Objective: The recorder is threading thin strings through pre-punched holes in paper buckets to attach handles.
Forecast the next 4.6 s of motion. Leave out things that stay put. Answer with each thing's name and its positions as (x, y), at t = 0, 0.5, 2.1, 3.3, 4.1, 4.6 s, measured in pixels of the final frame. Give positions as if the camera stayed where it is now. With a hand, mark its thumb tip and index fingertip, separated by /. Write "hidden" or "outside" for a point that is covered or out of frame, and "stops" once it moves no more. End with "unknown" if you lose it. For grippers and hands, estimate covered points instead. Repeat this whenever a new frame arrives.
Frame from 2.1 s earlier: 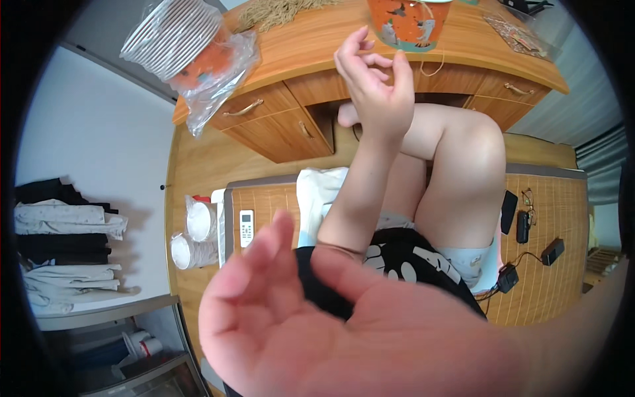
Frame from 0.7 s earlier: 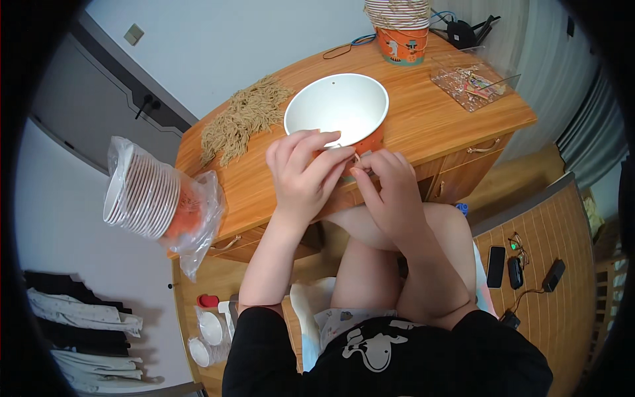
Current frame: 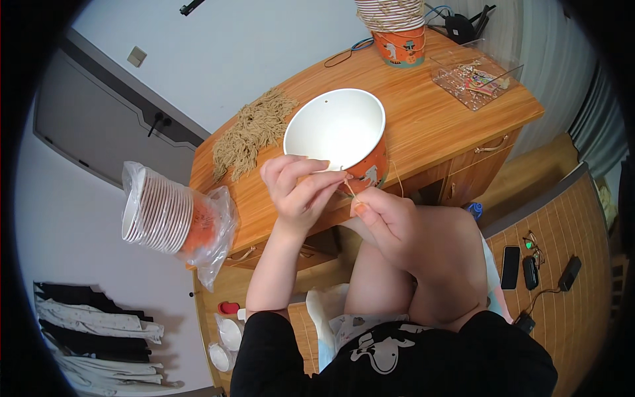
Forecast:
orange paper bucket: (339, 137) (337, 144) (225, 232) (300, 223) (405, 253) (433, 245)
thin tan string: (351, 191) (337, 211) (344, 336) hidden hidden (413, 310)
left hand: (341, 179)/(338, 176) (349, 179)/(334, 173) (268, 263)/(269, 265) (296, 268)/(298, 265) (379, 300)/(386, 299) (401, 282)/(411, 277)
right hand: (361, 207)/(359, 211) (343, 258)/(350, 250) outside (486, 273)/(491, 265) (425, 317)/(431, 293) (421, 337)/(420, 336)

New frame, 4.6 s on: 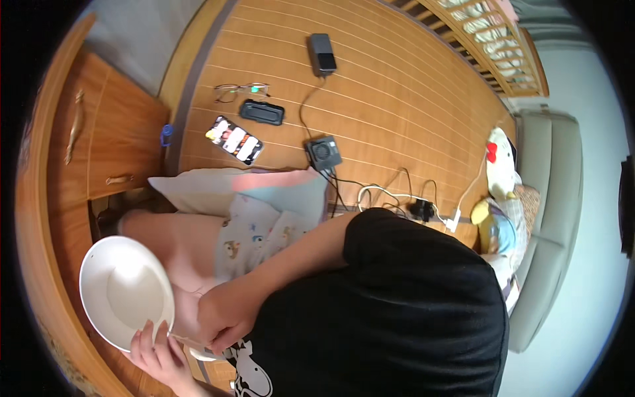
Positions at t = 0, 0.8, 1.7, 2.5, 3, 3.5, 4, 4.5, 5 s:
orange paper bucket: (127, 293) (182, 318) (127, 326) (126, 386) hidden hidden hidden hidden hidden
thin tan string: (190, 343) (166, 307) (139, 304) (128, 364) hidden hidden hidden hidden hidden
left hand: (163, 333)/(158, 325) (172, 385)/(154, 362) (221, 319)/(212, 310) (177, 396)/(167, 396) unknown
right hand: (221, 354)/(226, 342) (174, 256)/(187, 270) (162, 316)/(175, 335) (183, 395)/outside unknown

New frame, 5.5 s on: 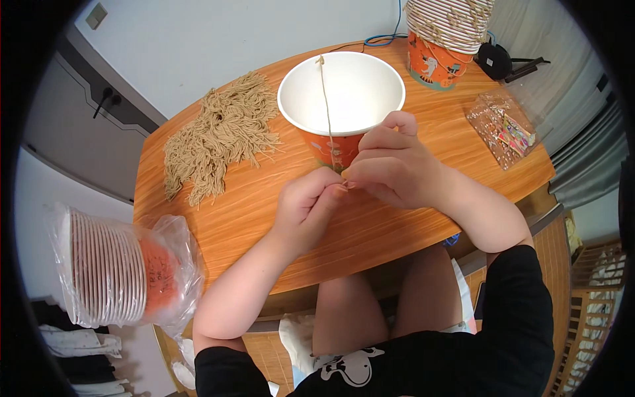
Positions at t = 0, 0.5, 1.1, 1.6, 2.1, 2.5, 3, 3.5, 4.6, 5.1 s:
orange paper bucket: (340, 104) (339, 100) (335, 110) (341, 89) (342, 98) (360, 119) (362, 121) (360, 149) (367, 123) (364, 112)
thin tan string: (330, 134) (332, 108) (351, 141) (387, 69) (386, 69) (404, 86) (404, 87) (331, 150) (412, 150) (381, 149)
left hand: (346, 187)/(345, 191) (330, 184)/(334, 184) (288, 165)/(300, 166) (283, 155)/(295, 160) (308, 156)/(312, 164) (322, 166)/(320, 179) (324, 166)/(321, 178) (327, 168)/(322, 177) (315, 164)/(323, 179) (316, 155)/(328, 159)
right hand: (351, 185)/(349, 182) (349, 147)/(329, 137) (377, 114)/(368, 102) (380, 110)/(364, 91) (352, 139)/(345, 122) (357, 160)/(355, 152) (360, 164)/(359, 154) (342, 150)/(340, 141) (356, 200)/(358, 193) (344, 187)/(348, 164)

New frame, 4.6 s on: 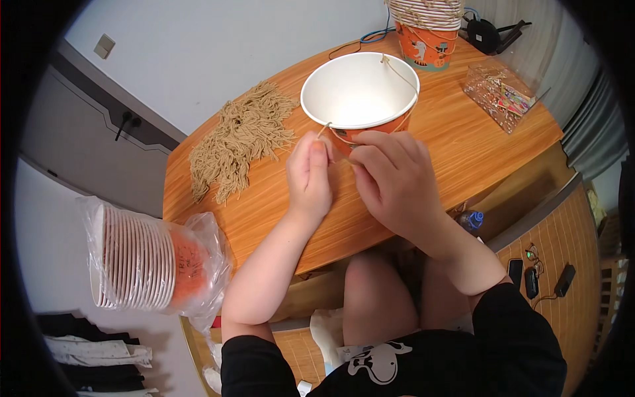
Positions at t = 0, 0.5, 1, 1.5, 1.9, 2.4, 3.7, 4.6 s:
orange paper bucket: (361, 100) (359, 93) (359, 91) (355, 96) (365, 107) (381, 109) (386, 119) (351, 129)
thin tan string: (405, 117) (379, 123) (380, 118) (352, 136) (407, 119) (435, 107) (432, 111) (366, 155)
left hand: (322, 141)/(333, 157) (323, 135)/(335, 139) (327, 134)/(336, 123) (322, 132)/(331, 126) (344, 150)/(354, 151) (365, 169)/(369, 157) (373, 175)/(368, 161) (368, 160)/(363, 153)
right hand: (362, 168)/(362, 160) (352, 163)/(352, 140) (358, 150)/(362, 142) (372, 150)/(372, 148) (383, 178)/(383, 170) (394, 170)/(399, 169) (396, 178)/(397, 165) (374, 147)/(362, 139)

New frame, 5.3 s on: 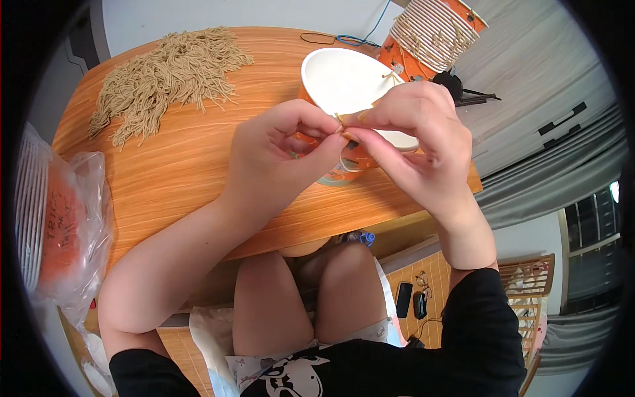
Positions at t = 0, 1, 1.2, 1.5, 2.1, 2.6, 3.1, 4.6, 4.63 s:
orange paper bucket: (355, 104) (356, 106) (356, 106) (356, 107) (355, 104) (354, 101) (358, 106) (364, 115) (362, 116)
thin tan string: (343, 129) (346, 131) (348, 131) (347, 138) (346, 136) (348, 142) (359, 136) (398, 172) (390, 176)
left hand: (336, 141)/(336, 134) (333, 134)/(334, 118) (333, 133)/(334, 123) (337, 136)/(339, 129) (334, 134)/(336, 128) (335, 148)/(343, 127) (331, 141)/(340, 135) (329, 161)/(337, 158) (327, 160)/(336, 157)
right hand: (360, 138)/(364, 125) (357, 136)/(386, 114) (357, 134)/(392, 117) (360, 133)/(395, 118) (363, 135)/(395, 127) (362, 140)/(396, 135) (374, 179)/(412, 182) (417, 191)/(435, 178) (419, 193)/(436, 179)

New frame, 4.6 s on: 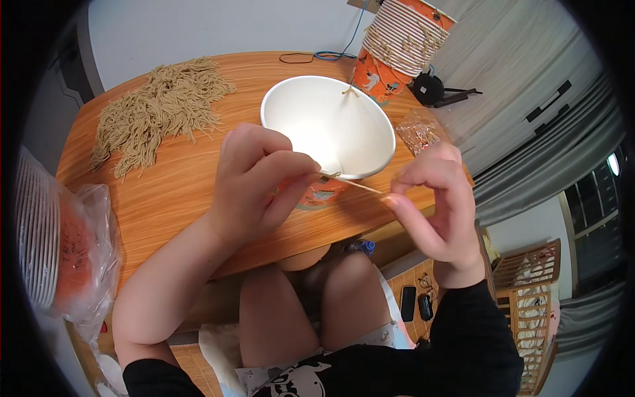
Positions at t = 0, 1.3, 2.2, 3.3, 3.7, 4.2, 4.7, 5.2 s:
orange paper bucket: (327, 134) (337, 145) (336, 139) outside outside (416, 4) (421, 6) (430, 11)
thin tan string: (359, 186) (368, 166) (352, 96) hidden hidden hidden hidden hidden
left hand: (304, 177)/(309, 174) (324, 213)/(332, 219) (316, 205)/(339, 204) (269, 135)/(262, 104) (276, 138)/(264, 108) (275, 141)/(265, 113) (273, 141)/(269, 113) (271, 140)/(267, 117)
right hand: (389, 199)/(401, 184) (372, 113)/(357, 103) (365, 153)/(366, 116) outside outside (405, 17)/(419, 24) (418, 23)/(433, 19) (399, 305)/(424, 291)

